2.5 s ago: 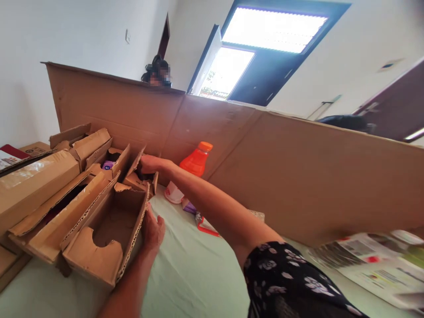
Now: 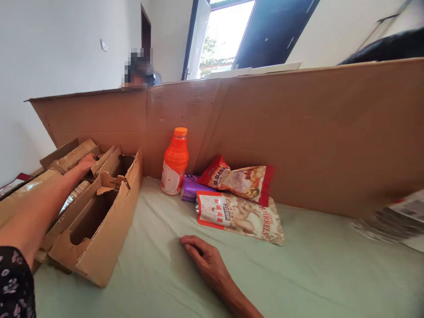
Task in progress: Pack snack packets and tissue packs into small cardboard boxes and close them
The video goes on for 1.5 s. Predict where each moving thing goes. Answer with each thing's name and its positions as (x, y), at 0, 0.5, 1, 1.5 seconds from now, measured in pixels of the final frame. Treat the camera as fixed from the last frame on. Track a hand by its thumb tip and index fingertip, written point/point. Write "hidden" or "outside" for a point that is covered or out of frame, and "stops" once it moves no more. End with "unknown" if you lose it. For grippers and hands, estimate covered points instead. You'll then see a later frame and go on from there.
purple tissue pack: hidden (94, 155) (186, 226) (212, 230)
left hand: (105, 161)/(102, 159) (92, 146)/(87, 142) (179, 231)/(184, 174) (59, 194)/(67, 182)
right hand: (185, 244)/(180, 245) (186, 243)/(180, 244) (225, 267)/(229, 193) (221, 241)/(217, 217)

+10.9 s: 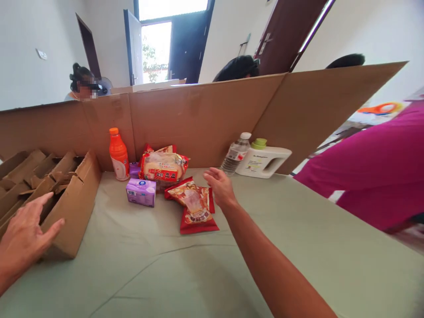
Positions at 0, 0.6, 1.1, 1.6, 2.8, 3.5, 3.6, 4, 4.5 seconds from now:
red-edged snack packet: (198, 209) (198, 209) (198, 209) (198, 209) (197, 203) (147, 249) (139, 255) (147, 251) (147, 251)
small cardboard box: (64, 215) (157, 303) (167, 301) (173, 285) hidden (150, 263) (149, 263) (144, 259) (146, 250)
left hand: (63, 216)/(59, 191) (84, 301)/(112, 287) outside unknown
right hand: (200, 170)/(203, 168) (200, 228)/(195, 217) outside (223, 306)/(224, 315) (198, 204)/(209, 208) (170, 246)/(169, 253) (161, 251)/(161, 257) (169, 240)/(164, 239) (194, 237)/(186, 236)

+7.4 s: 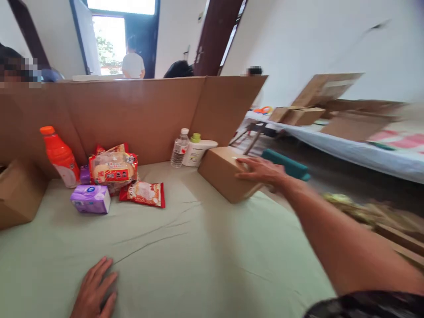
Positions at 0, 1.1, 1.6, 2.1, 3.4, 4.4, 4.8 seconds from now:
large rice cracker bag: (113, 170) (113, 170) (113, 170) (113, 170) (45, 241) (72, 280) (74, 287)
small cardboard box: (19, 194) (20, 239) (90, 265) (102, 254) (110, 277) (120, 260) (118, 262)
left hand: (112, 291)/(120, 275) outside outside outside/(26, 263) outside outside outside
right hand: (233, 162)/(237, 161) (144, 236)/(141, 227) (135, 272)/(126, 261) (139, 192)/(136, 184) (89, 230)/(111, 237) (96, 286)/(70, 291) (96, 273)/(76, 274)

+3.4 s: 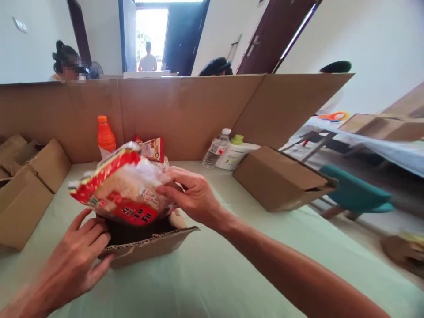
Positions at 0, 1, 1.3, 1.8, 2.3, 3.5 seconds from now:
large rice cracker bag: (126, 188) (125, 228) (131, 230) (143, 215) (143, 215) hidden
small cardboard box: (142, 240) (139, 229) (138, 230) (144, 225) (145, 220) (166, 238)
left hand: (111, 244)/(111, 245) (101, 247)/(109, 251) (97, 247)/(105, 245) (109, 249)/(109, 217) (113, 229)/(118, 209) unknown
right hand: (157, 188)/(170, 197) (142, 237)/(122, 235) (147, 225)/(129, 224) (181, 220)/(169, 219) (185, 226)/(172, 207) (198, 274)/(179, 230)

